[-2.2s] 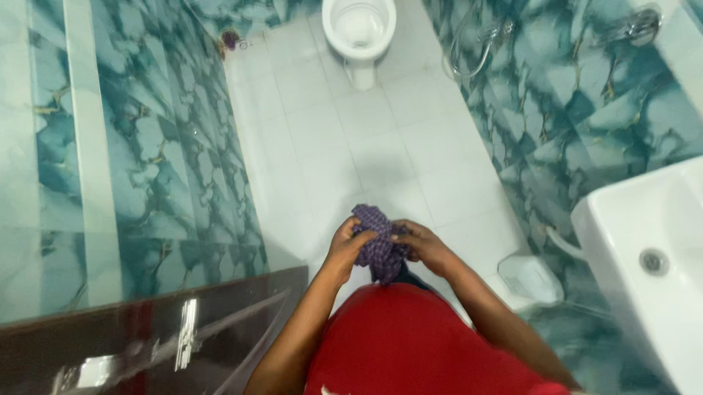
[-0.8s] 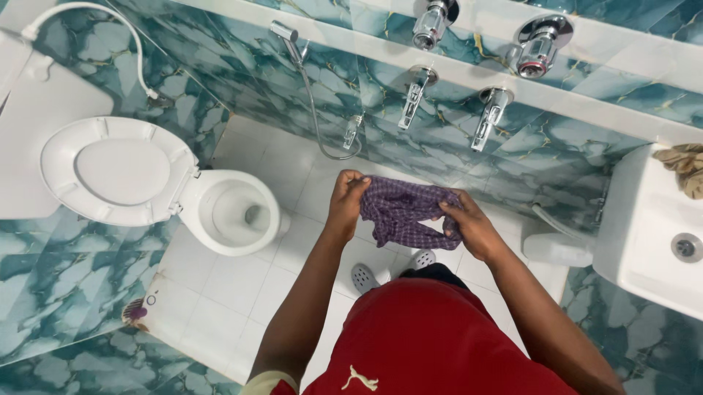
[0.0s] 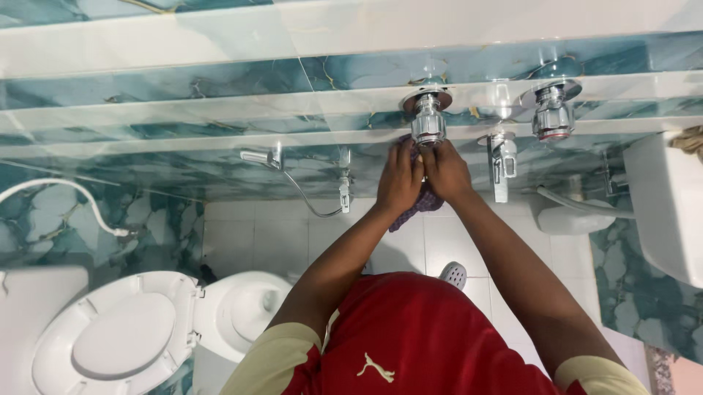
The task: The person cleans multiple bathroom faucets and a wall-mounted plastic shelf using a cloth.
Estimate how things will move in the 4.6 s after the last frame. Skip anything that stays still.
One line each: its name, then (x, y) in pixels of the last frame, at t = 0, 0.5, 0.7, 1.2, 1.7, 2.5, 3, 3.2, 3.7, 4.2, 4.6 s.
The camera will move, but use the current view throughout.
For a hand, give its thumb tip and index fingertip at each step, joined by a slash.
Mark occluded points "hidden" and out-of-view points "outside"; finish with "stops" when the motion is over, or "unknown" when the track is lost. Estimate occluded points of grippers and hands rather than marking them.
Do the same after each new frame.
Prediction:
purple checked cloth: (420, 189) (415, 164) (422, 174) (424, 200) (418, 179) (417, 175) (419, 187) (416, 181) (413, 187) (413, 210) (418, 209)
left hand: (420, 159)/(411, 137) (419, 171)/(411, 152) (419, 190)/(414, 173) (412, 192)/(403, 184) (413, 156)/(407, 150) (405, 163)/(391, 148) (410, 173)/(404, 164) (405, 162)/(399, 154) (403, 151)/(398, 152) (406, 202)/(407, 197) (403, 199)/(392, 186)
right hand: (424, 148)/(430, 143) (423, 161)/(430, 152) (424, 184)/(430, 169) (435, 185)/(436, 170) (430, 156)/(429, 149) (423, 161)/(437, 135) (421, 179)/(426, 161) (423, 166)/(429, 150) (415, 151)/(426, 144) (404, 205)/(404, 190) (430, 199)/(434, 185)

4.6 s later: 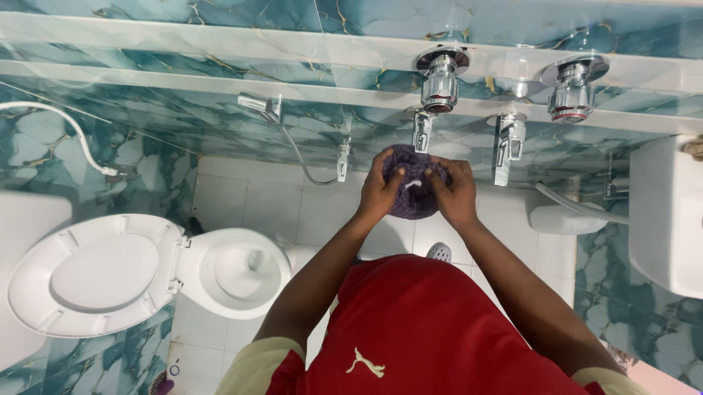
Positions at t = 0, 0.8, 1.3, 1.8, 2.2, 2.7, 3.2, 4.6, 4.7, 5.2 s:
purple checked cloth: (414, 182) (410, 207) (400, 159) (431, 168) (373, 132) (431, 206) (444, 171) (444, 151) (440, 159) (442, 154)
left hand: (400, 171)/(390, 156) (404, 191)/(402, 191) (392, 134)/(391, 133) (410, 120)/(413, 123) (417, 113)/(416, 112) (409, 173)/(431, 179) (428, 208)/(426, 189) (425, 168)/(413, 147) (422, 185)/(412, 166) (392, 203)/(392, 203)
right hand: (428, 173)/(434, 159) (425, 191)/(430, 183) (438, 213)/(435, 209) (478, 246)/(474, 247) (476, 238)/(471, 237) (461, 208)/(451, 210) (465, 154)/(454, 148) (416, 173)/(421, 162) (417, 187)/(421, 175) (452, 152)/(446, 154)

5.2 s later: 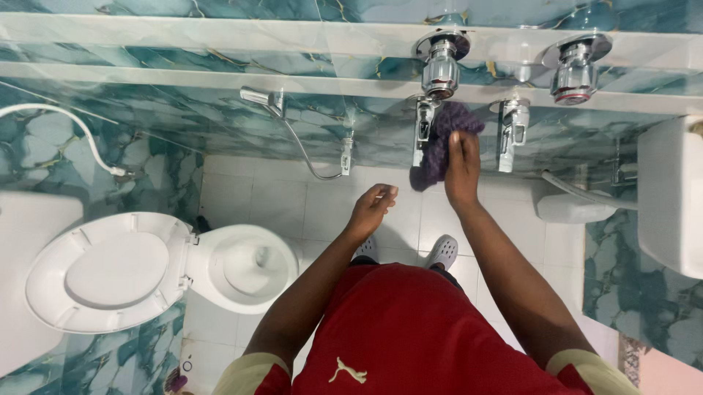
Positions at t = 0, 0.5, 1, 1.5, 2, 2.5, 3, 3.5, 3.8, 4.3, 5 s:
purple checked cloth: (443, 140) (422, 157) (394, 174) (433, 144) (410, 165) (417, 151) (423, 206) (435, 136) (429, 197) (440, 166) (442, 66)
left hand: (394, 192)/(394, 193) (377, 183)/(373, 167) (374, 159)/(388, 155) (413, 108)/(411, 114) (425, 164)/(405, 157) (420, 177)/(420, 151) (436, 244)/(437, 215) (387, 209)/(383, 192) (383, 210)/(381, 198) (375, 219)/(373, 212) (375, 131)/(366, 101)
right hand: (453, 138)/(447, 140) (398, 186)/(403, 168) (387, 208)/(397, 180) (489, 237)/(488, 240) (422, 227)/(418, 222) (446, 234)/(442, 234) (438, 187)/(412, 192) (420, 146)/(432, 140) (449, 153)/(430, 161) (448, 135)/(439, 139) (422, 91)/(416, 67)

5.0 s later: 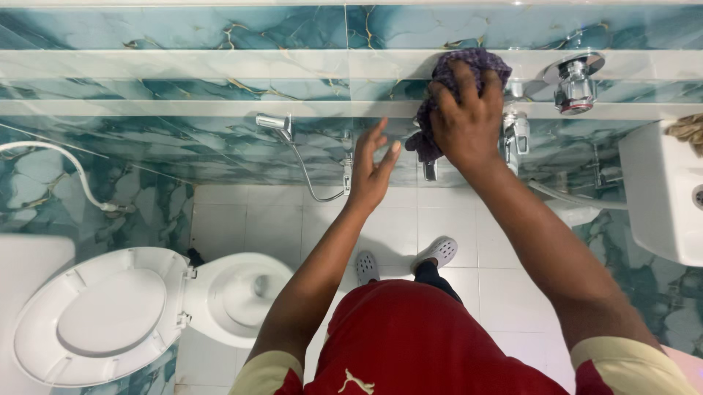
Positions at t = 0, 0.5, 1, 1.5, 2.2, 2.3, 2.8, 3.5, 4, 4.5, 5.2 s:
purple checked cloth: (459, 86) (447, 90) (443, 97) (451, 96) (453, 141) (447, 166) (460, 77) (466, 88) (454, 83) (542, 143) (550, 116)
left hand: (396, 148)/(384, 121) (397, 112)/(421, 114) (421, 82)/(419, 76) (426, 80)/(430, 76) (454, 167)/(450, 150) (441, 174)/(437, 157) (453, 99)/(440, 82) (402, 136)/(394, 126) (419, 144)/(414, 124) (457, 202)/(459, 199) (468, 205)/(467, 202)
right hand: (440, 109)/(435, 88) (418, 148)/(412, 125) (443, 217)/(449, 196) (478, 181)/(471, 173) (461, 152)/(459, 138) (457, 168)/(459, 149) (468, 85)/(482, 74) (451, 92)/(478, 78) (430, 147)/(434, 139) (554, 153)/(565, 134) (517, 146)/(516, 127)

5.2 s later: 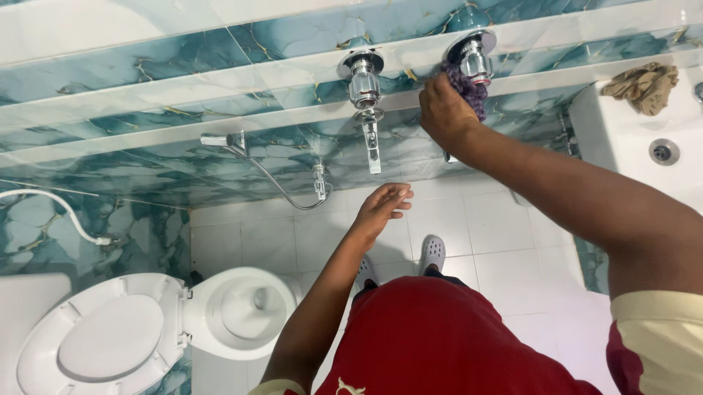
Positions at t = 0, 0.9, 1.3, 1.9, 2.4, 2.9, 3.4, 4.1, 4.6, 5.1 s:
purple checked cloth: (467, 94) (484, 64) (448, 90) (459, 53) (425, 115) (458, 95) (444, 108) (436, 149) (429, 139) (437, 144)
left hand: (401, 192)/(407, 189) (393, 197)/(399, 198) (389, 198)/(395, 199) (364, 205)/(373, 206) (365, 207)/(374, 206) (346, 214)/(355, 215) (358, 216)/(366, 218) (376, 218)/(383, 214) (412, 135)/(411, 125) (432, 129)/(421, 122)
right hand: (443, 128)/(440, 111) (499, 63)/(497, 52) (477, 75)/(440, 63) (465, 72)/(489, 46) (425, 145)/(420, 136) (503, 74)/(477, 62) (440, 128)/(444, 107) (425, 188)/(421, 189) (468, 200)/(478, 173) (518, 216)/(517, 211)

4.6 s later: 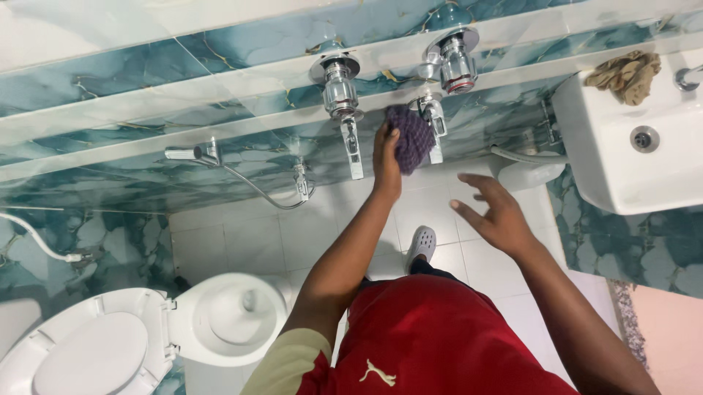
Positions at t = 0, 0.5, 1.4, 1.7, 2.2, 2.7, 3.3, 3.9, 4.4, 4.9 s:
purple checked cloth: (411, 138) (419, 141) (441, 151) (432, 148) (441, 203) (456, 111) (445, 151) (445, 195) (425, 136) (419, 120)
left hand: (393, 136)/(392, 123) (413, 127)/(402, 118) (441, 155)/(424, 133) (420, 127)/(407, 117) (449, 198)/(435, 191) (446, 182)/(437, 175) (423, 178)/(420, 179) (426, 187)/(423, 187) (409, 134)/(403, 136) (419, 115)/(409, 107)
right hand: (453, 206)/(463, 176) (503, 214)/(503, 208) (447, 141)/(445, 131) (441, 125)/(443, 119) (453, 185)/(439, 193) (459, 102)/(457, 96) (453, 130)/(434, 138) (464, 165)/(429, 184) (455, 132)/(448, 129) (445, 112)/(442, 113)

